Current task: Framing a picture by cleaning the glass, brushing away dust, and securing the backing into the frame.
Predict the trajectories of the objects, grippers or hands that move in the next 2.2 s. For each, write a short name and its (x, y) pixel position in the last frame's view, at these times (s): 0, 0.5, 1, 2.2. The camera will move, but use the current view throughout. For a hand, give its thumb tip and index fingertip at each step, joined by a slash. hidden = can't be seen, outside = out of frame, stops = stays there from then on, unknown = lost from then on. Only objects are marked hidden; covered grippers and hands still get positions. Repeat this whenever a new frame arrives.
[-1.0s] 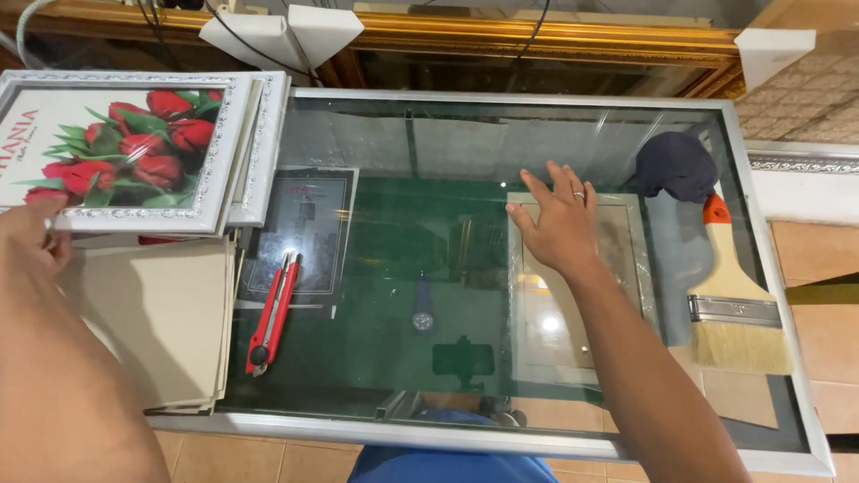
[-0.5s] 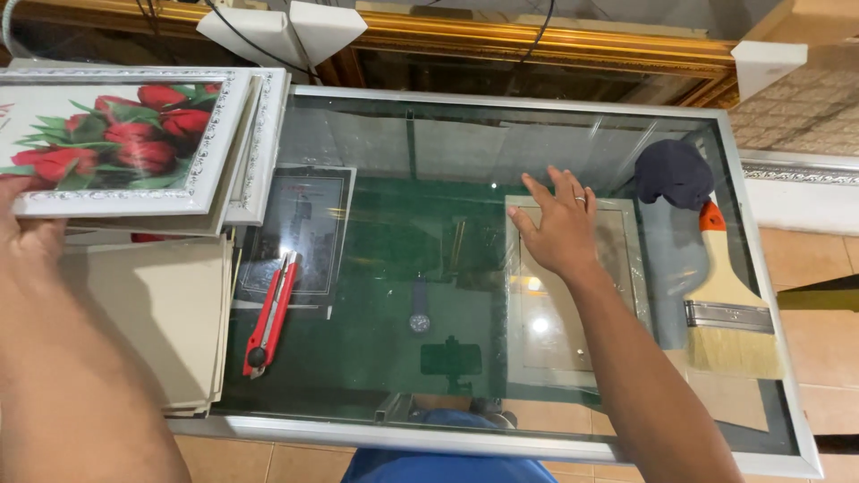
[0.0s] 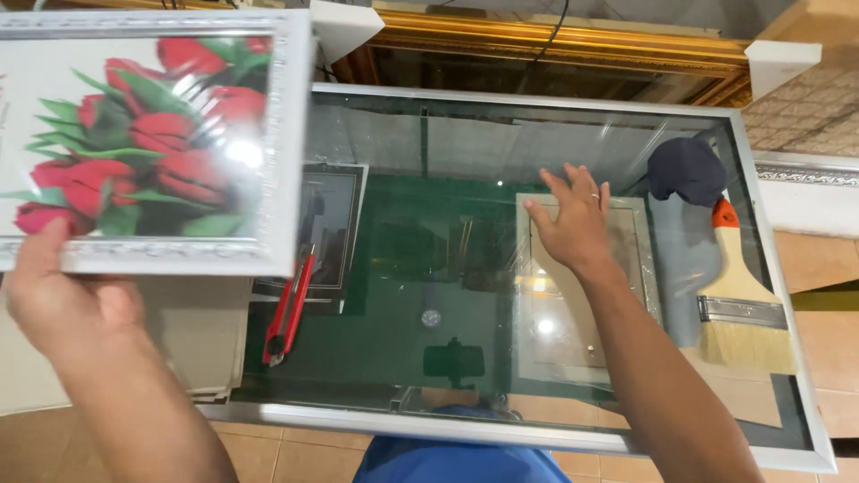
white picture frame with red tulip print: (114, 141) (455, 230) (523, 197) (482, 285)
left hand: (57, 235)/(59, 220) (306, 333)/(360, 269) (342, 243)/(357, 195) (358, 262)/(348, 241)
right hand: (530, 205)/(544, 174) (612, 254)/(587, 230) (696, 297)/(690, 226) (615, 281)/(621, 253)

